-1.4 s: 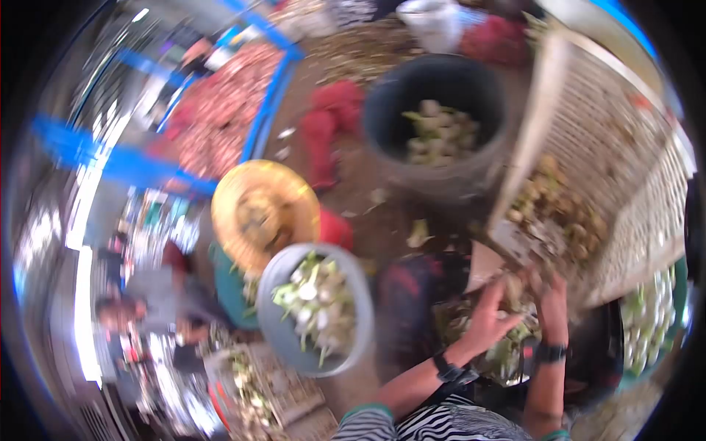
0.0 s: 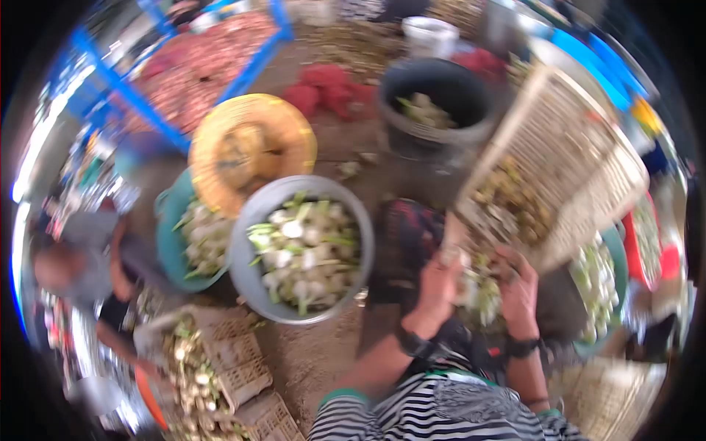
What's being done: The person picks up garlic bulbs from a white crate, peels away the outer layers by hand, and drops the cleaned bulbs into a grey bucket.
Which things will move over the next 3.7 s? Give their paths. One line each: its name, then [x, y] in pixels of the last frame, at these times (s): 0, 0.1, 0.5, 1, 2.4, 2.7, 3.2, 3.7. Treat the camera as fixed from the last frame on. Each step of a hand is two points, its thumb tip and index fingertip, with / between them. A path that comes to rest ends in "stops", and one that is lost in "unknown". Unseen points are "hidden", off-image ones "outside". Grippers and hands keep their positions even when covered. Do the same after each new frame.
peeled white garlic bulb with green stem: [464, 293] [462, 290] [468, 295] [466, 298] [465, 311] [465, 314] [462, 288] [452, 285]
white garlic bulb with green stem: [457, 259] [455, 255] [475, 259] [482, 270] [490, 288] [493, 299] [472, 263] [466, 276]
small knife: hidden [492, 277] [499, 275] [510, 280] [500, 277] [479, 266] hidden hidden
left hand: [461, 258]/[465, 250] [456, 253]/[461, 243] [476, 267]/[471, 247] [473, 265]/[480, 259] [487, 292]/[492, 274] [491, 299]/[496, 281] [457, 253]/[472, 246] [471, 290]/[467, 253]
right hand: [497, 274]/[494, 254] [492, 281]/[491, 258] [495, 270]/[499, 251] [502, 274]/[501, 262] [505, 287]/[508, 272] [500, 280]/[497, 269] [462, 317]/[457, 309] [488, 295]/[486, 274]

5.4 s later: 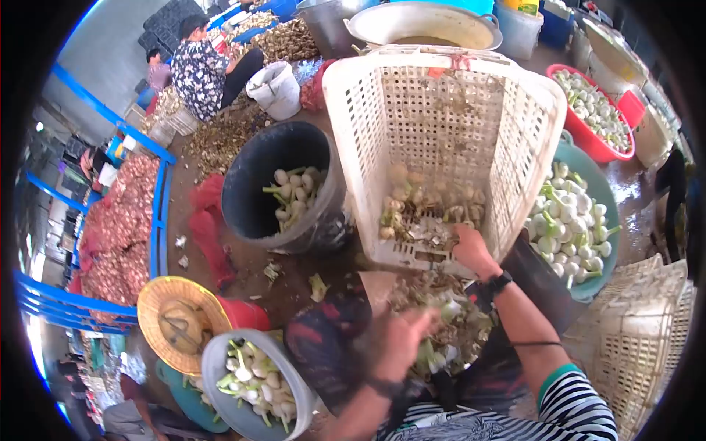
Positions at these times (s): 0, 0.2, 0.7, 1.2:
bunch of unpeeled garlic bulbs: hidden hidden [419, 192] [429, 243]
left hand: [429, 316]/[432, 312] [431, 320]/[433, 313] [421, 319]/[422, 312] [436, 275]/[413, 250]
right hand: [457, 243]/[450, 232] [438, 217]/[433, 210] [425, 214]/[423, 209] [436, 232]/[429, 230]

